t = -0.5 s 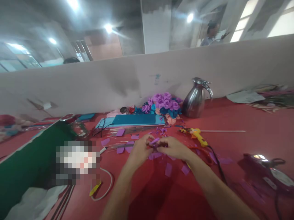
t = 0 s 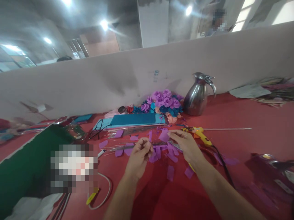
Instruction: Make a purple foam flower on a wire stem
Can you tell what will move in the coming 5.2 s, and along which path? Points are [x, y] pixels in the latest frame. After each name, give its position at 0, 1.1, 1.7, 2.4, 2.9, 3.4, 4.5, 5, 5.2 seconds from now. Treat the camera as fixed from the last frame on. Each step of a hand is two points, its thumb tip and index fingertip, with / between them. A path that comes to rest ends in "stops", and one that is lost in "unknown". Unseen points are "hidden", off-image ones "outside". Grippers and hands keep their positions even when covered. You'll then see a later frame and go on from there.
purple foam flower on wire stem: [150, 136] [159, 141] [159, 140] [159, 140] stops
purple foam petal: [164, 136] [163, 138] [163, 138] [162, 140] [162, 140] stops
left hand: [152, 142]/[151, 144] [160, 147]/[157, 147] [159, 147]/[156, 147] [161, 149]/[156, 149] stops
right hand: [168, 133]/[166, 134] [166, 135]/[163, 134] [165, 136]/[163, 135] [164, 136]/[163, 136] [164, 137]/[163, 137] [163, 138]/[162, 138] [161, 141]/[159, 141] stops

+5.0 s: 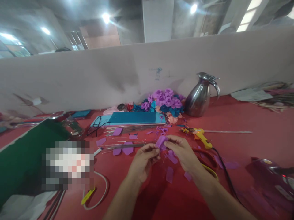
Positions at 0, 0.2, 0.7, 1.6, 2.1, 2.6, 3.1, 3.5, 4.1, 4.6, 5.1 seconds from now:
purple foam flower on wire stem: [159, 143] [159, 143] [159, 142] [151, 140] [152, 139] [151, 140] [150, 141] [149, 142] [150, 142] [149, 143] [147, 143]
purple foam petal: [161, 142] [161, 142] [160, 141] [152, 137] [152, 137] [152, 138] [150, 140] [149, 140] [149, 140] [149, 141] [147, 142]
left hand: [161, 151]/[157, 148] [161, 152]/[156, 148] [160, 149]/[156, 146] [151, 145]/[149, 143] [152, 144]/[150, 142] [152, 145]/[150, 144] [152, 148]/[150, 146] [153, 149]/[152, 146] [152, 148]/[149, 152] [152, 149]/[151, 152] [154, 152]/[153, 147]
right hand: [163, 143]/[160, 143] [162, 145]/[159, 143] [163, 141]/[162, 140] [152, 153]/[149, 155] [153, 152]/[150, 156] [152, 155]/[151, 158] [152, 157]/[150, 161] [151, 156]/[151, 160] [150, 158]/[150, 160] [149, 159]/[150, 162] [149, 159]/[149, 163]

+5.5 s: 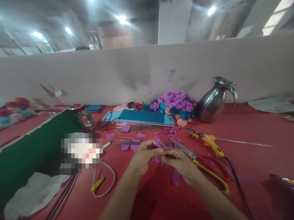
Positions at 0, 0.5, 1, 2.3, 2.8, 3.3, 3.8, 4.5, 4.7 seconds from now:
purple foam flower on wire stem: [158, 143] [159, 145] [162, 139] [158, 141] [165, 147] [166, 147] [160, 140] [159, 145] [158, 144]
left hand: [166, 152]/[162, 148] [165, 151]/[160, 155] [164, 148]/[164, 148] [159, 147]/[159, 147] [165, 151]/[164, 150] [166, 151]/[165, 152] [162, 148]/[161, 149] [160, 156]/[159, 153] [159, 154]/[159, 149]
right hand: [159, 157]/[158, 161] [159, 157]/[157, 161] [158, 154]/[156, 157] [167, 151]/[165, 149] [169, 149]/[167, 149] [169, 149]/[168, 149] [164, 150]/[162, 147] [161, 152]/[160, 152] [160, 152]/[161, 156]

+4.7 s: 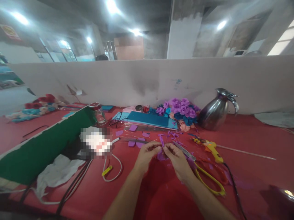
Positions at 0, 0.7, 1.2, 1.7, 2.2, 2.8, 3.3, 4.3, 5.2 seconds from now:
purple foam flower on wire stem: [162, 141] [159, 142] [153, 140] [158, 140] [162, 143] [161, 142] [161, 143] [166, 148] [165, 148]
left hand: [163, 149]/[162, 145] [162, 149]/[163, 150] [156, 145]/[157, 147] [158, 142]/[159, 146] [161, 145]/[162, 147] [160, 146]/[160, 142] [160, 146]/[161, 143] [163, 148]/[165, 155] [164, 150]/[165, 152]
right hand: [163, 147]/[163, 151] [161, 151]/[161, 155] [156, 155]/[156, 162] [162, 142]/[162, 140] [161, 146]/[161, 142] [164, 145]/[165, 144] [164, 145]/[163, 145] [169, 147]/[164, 144] [168, 150]/[168, 151]

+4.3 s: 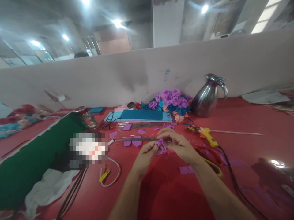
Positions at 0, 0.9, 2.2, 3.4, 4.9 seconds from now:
left hand: [158, 144]/[161, 150] [159, 145]/[160, 147] [158, 141]/[159, 139] [158, 142]/[159, 143] [158, 142]/[158, 140]
right hand: [163, 142]/[158, 140] [163, 146]/[163, 147] [161, 140]/[159, 141] [160, 139]/[159, 140] [161, 139]/[161, 141]

